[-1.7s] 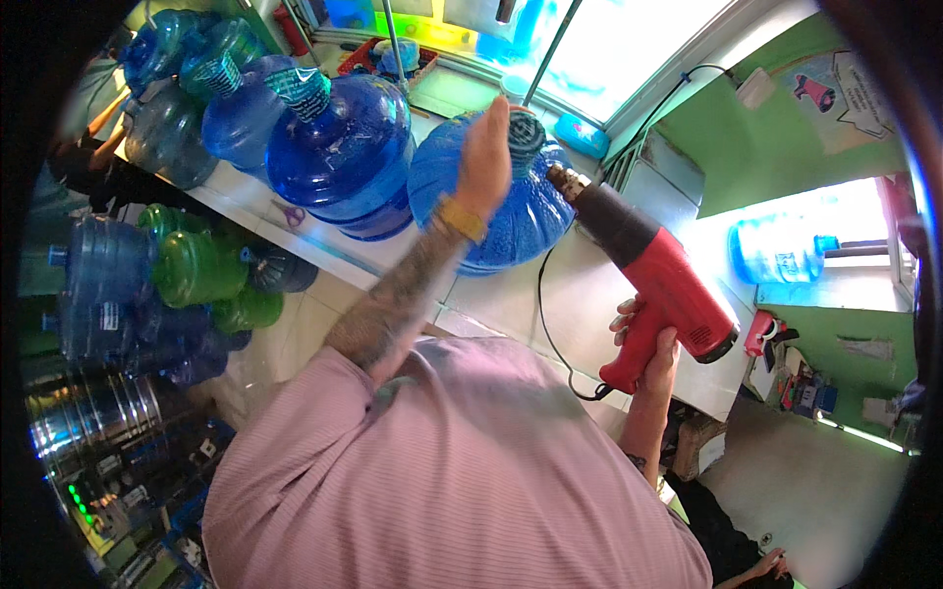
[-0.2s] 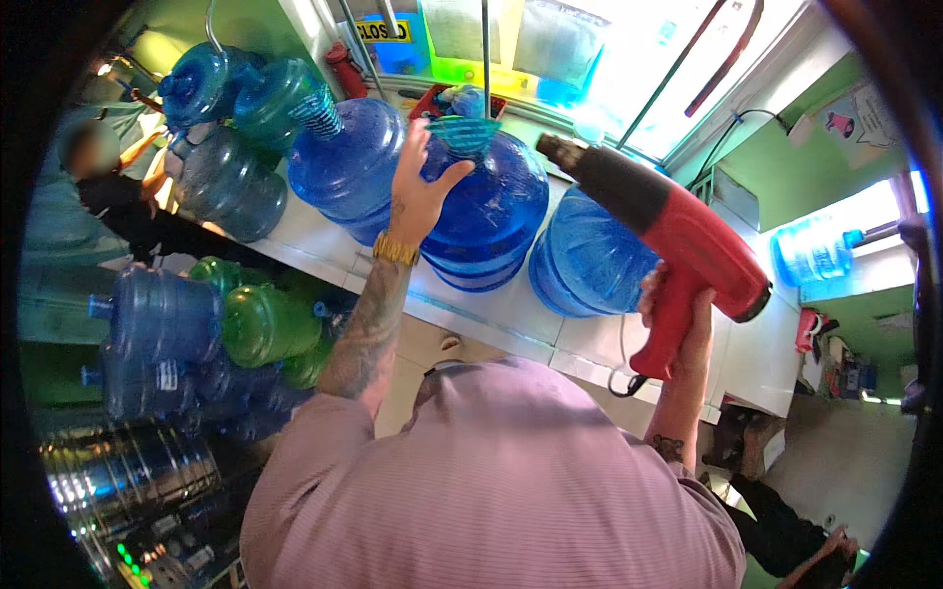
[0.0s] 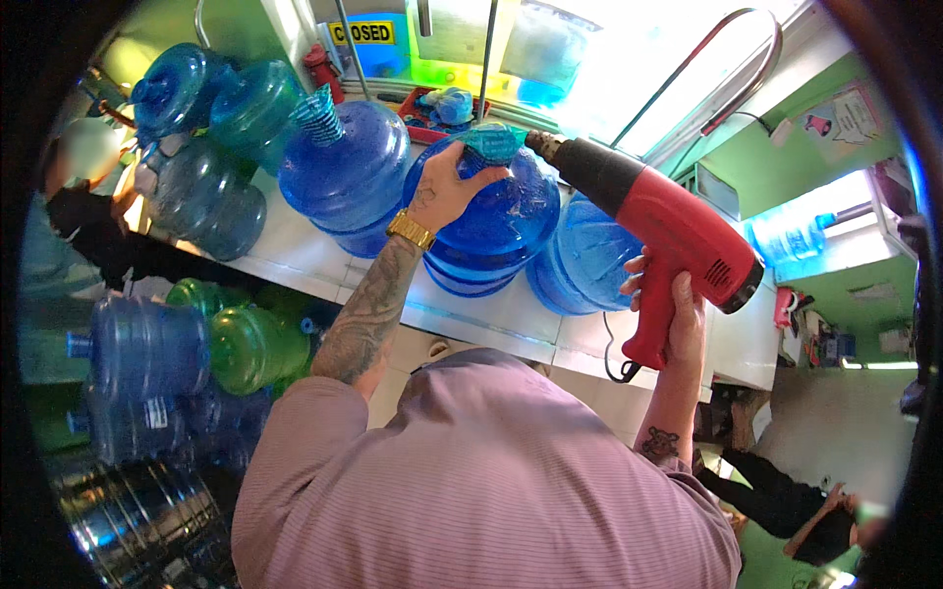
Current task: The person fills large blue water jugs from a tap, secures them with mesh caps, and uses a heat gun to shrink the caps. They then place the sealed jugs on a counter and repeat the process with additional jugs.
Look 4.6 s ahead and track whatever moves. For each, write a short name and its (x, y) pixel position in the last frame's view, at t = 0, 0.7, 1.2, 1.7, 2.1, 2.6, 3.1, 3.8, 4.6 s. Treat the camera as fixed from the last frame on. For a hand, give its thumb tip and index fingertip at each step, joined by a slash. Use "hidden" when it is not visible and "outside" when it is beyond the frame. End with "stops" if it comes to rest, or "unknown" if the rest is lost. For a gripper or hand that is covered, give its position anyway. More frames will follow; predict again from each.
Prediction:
red heat gun: (663, 215) (633, 244) (629, 267) (647, 257) (658, 228) (650, 183) (651, 185) (433, 104) (415, 121)
left hand: (504, 174)/(485, 143) (503, 180)/(458, 122) (489, 120)/(501, 124) (467, 110)/(503, 128) (469, 119)/(462, 111) (435, 139)/(428, 125) (472, 128)/(493, 128) (342, 124)/(325, 107) (345, 133)/(293, 108)
right hand: (687, 273)/(652, 248) (636, 320)/(629, 278) (636, 317)/(615, 286) (673, 305)/(638, 276) (683, 262)/(652, 250) (678, 212)/(648, 207) (678, 226)/(642, 220) (445, 130)/(442, 138) (414, 158)/(429, 150)

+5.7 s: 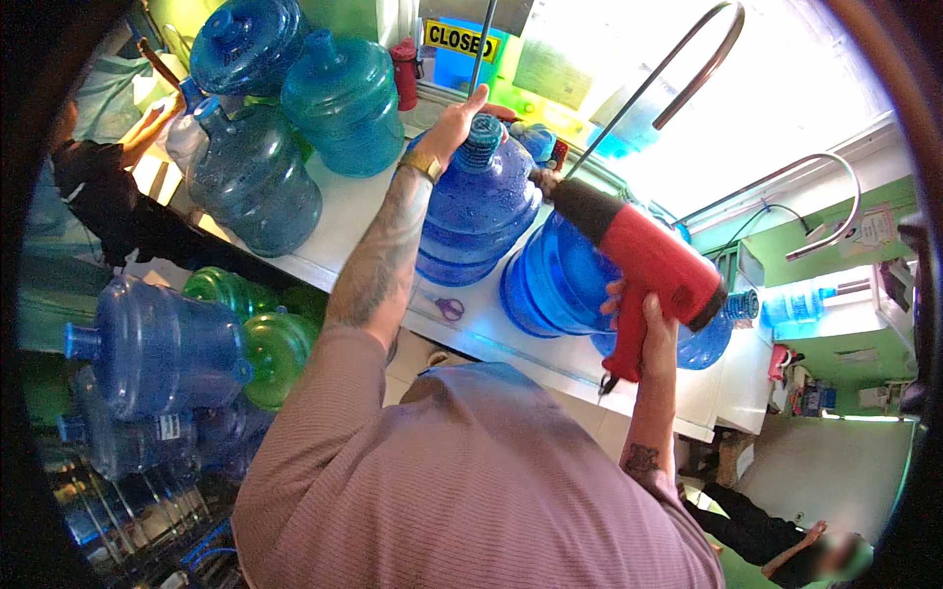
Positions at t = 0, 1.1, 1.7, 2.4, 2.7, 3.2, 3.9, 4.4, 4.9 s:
red heat gun: (641, 247) (631, 193) (732, 373) (769, 419) (778, 410) (752, 310) (753, 294) stops
ribbed light blue water jug: (698, 331) (698, 331) (698, 331) (698, 331) (698, 331) (698, 331) (698, 331) (711, 357) (744, 382)
dark blue water jug: (563, 277) (563, 277) (563, 277) (582, 267) (579, 264) (548, 257) (541, 256) (590, 276) (590, 276)
medium blue water jug: (471, 206) (483, 199) (497, 203) stops
left hand: (477, 85)/(504, 109) (428, 89)/(429, 77) (502, 133)/(499, 114) (655, 196)/(661, 225) (640, 185)/(649, 209) (577, 160)/(596, 172) (549, 153)/(571, 160) (632, 397)/(623, 341) (683, 429)/(675, 377)
right hand: (648, 290)/(632, 268) (650, 232)/(626, 221) (724, 426)/(713, 393) (747, 446)/(745, 432) (766, 438)/(759, 419) (752, 329)/(758, 313) (750, 307)/(729, 291) (753, 358)/(727, 349) (791, 387)/(764, 377)

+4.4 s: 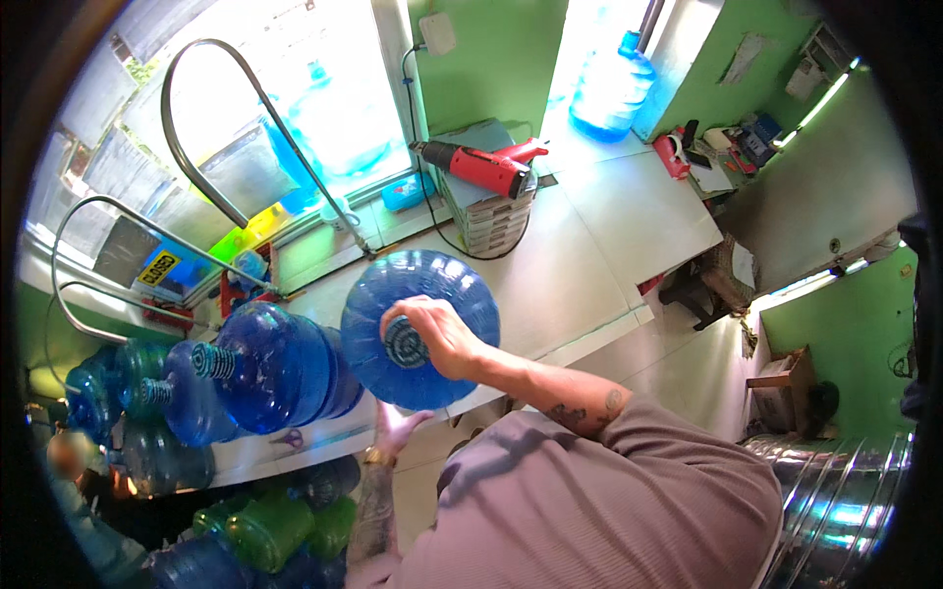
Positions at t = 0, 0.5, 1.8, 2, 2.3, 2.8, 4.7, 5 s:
ribbed light blue water jug: (421, 327) (540, 286) (566, 98) stops
dark blue water jug: (280, 368) (280, 368) (280, 368) (280, 368) (284, 363) (347, 346) (657, 138) (657, 138)
left hand: (426, 412)/(379, 370) (542, 379)/(488, 334) (520, 320)/(494, 304) (336, 359)/(314, 355) (179, 388)/(186, 369) (255, 301)/(306, 319) (477, 306)/(471, 301) (196, 401)/(190, 406)
right hand: (413, 306)/(391, 324) (607, 221)/(547, 254) (556, 102)/(566, 68) (602, 131)/(607, 116) (644, 306)/(642, 308) (444, 298)/(432, 279) (606, 285)/(598, 275) (601, 335)/(600, 324)

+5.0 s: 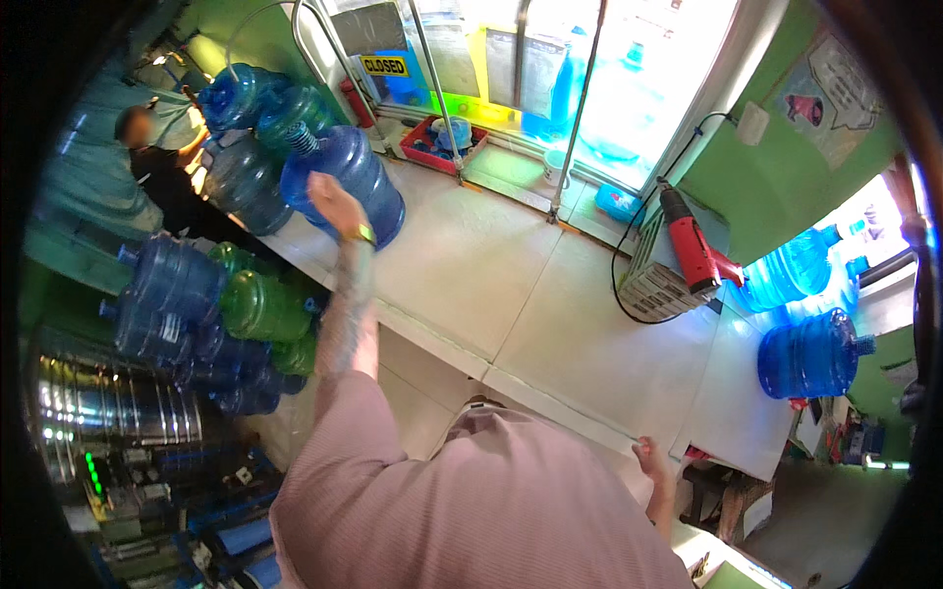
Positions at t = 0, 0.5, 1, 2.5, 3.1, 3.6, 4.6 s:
medium blue water jug: (346, 184) (341, 182) (401, 196) (738, 378) (781, 327) (766, 333) (766, 333)
left hand: (326, 175)/(316, 173) (285, 136)/(298, 143) (394, 125)/(408, 160) (682, 341)/(679, 330) (569, 377)/(562, 370) (430, 412)/(421, 412) (477, 399)/(494, 374)
right hand: (633, 447)/(641, 439) (614, 455)/(626, 450) (561, 327)/(568, 313) (770, 368)/(803, 378) (815, 303)/(832, 310) (837, 395)/(849, 354) (491, 313)/(500, 298)

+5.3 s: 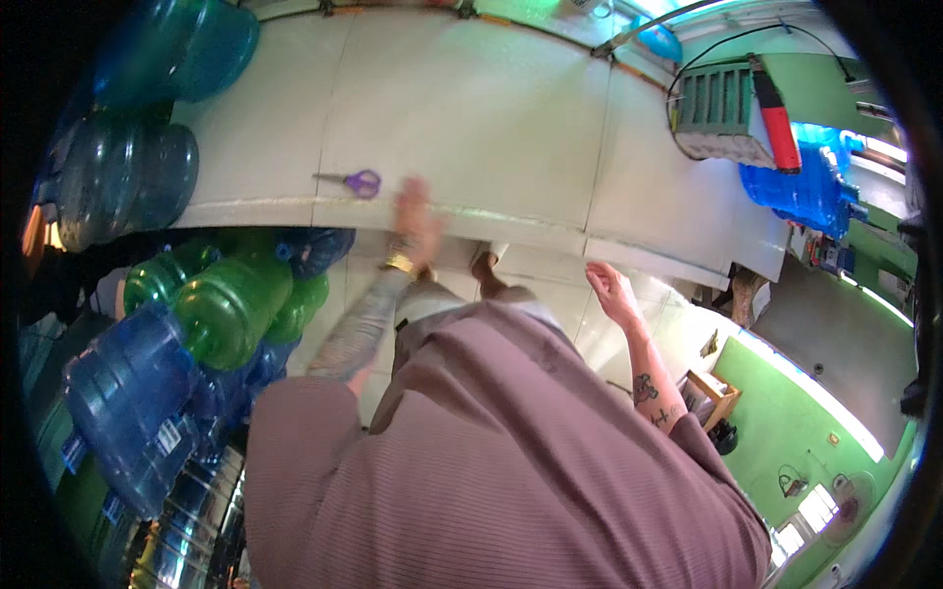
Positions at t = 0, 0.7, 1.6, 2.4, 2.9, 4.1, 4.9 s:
teal water jug: (180, 52) (180, 52) (180, 52) (313, 49) (557, 89) (600, 123) (507, 87)
glossy blue water jug: hidden hidden hidden hidden (251, 106) (364, 49) (364, 49)
grey translucent water jug: (127, 180) (127, 180) (127, 180) (127, 180) (127, 180) (183, 119) (199, 89)
blue jug cap: hidden hidden hidden (438, 47) (642, 45) (692, 122) outside
left hand: (444, 218)/(422, 182) (278, 202)/(236, 194) unknown
right hand: (591, 275)/(591, 268) (522, 176)/(522, 170) (139, 68)/(140, 28) (404, 64)/(417, 39) (645, 66)/(666, 50) (561, 280)/(562, 272) (674, 49)/(667, 45)

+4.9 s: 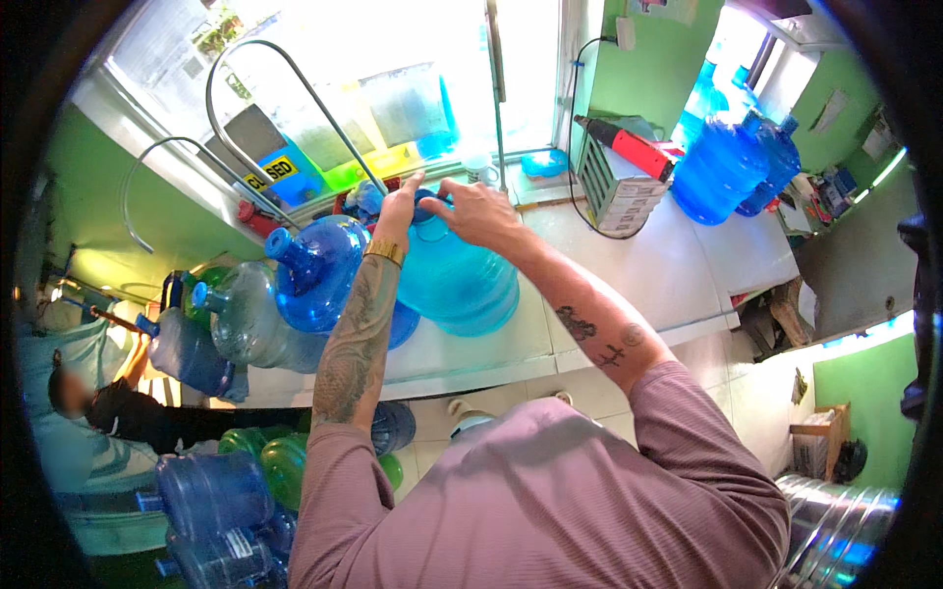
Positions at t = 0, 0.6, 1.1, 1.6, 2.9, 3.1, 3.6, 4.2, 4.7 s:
teal water jug: (454, 272) (450, 272) (452, 267) (531, 256) (497, 287) (490, 292) (485, 279) (491, 263) (536, 236)
purple-handled scissors: hidden hidden (618, 313) (620, 330) (620, 330) (620, 330) (620, 330) (624, 322) (642, 313)
blue jug cap: (423, 202) (419, 188) (605, 314) hidden (612, 309) stops
left hand: (414, 175)/(422, 176) (435, 207)/(420, 198) (444, 219)/(413, 210) (404, 240)/(417, 238) (475, 241)/(451, 227) (522, 240)/(486, 212) (523, 213)/(489, 204) (518, 205)/(485, 190) (259, 310)/(250, 300)
right hand: (427, 207)/(445, 199) (448, 193)/(455, 180) (609, 335)/(622, 320) (668, 306)/(666, 301) (585, 275)/(583, 285) (530, 233)/(537, 219) (517, 213)/(521, 206) (607, 337)/(615, 313) (635, 319)/(651, 310)

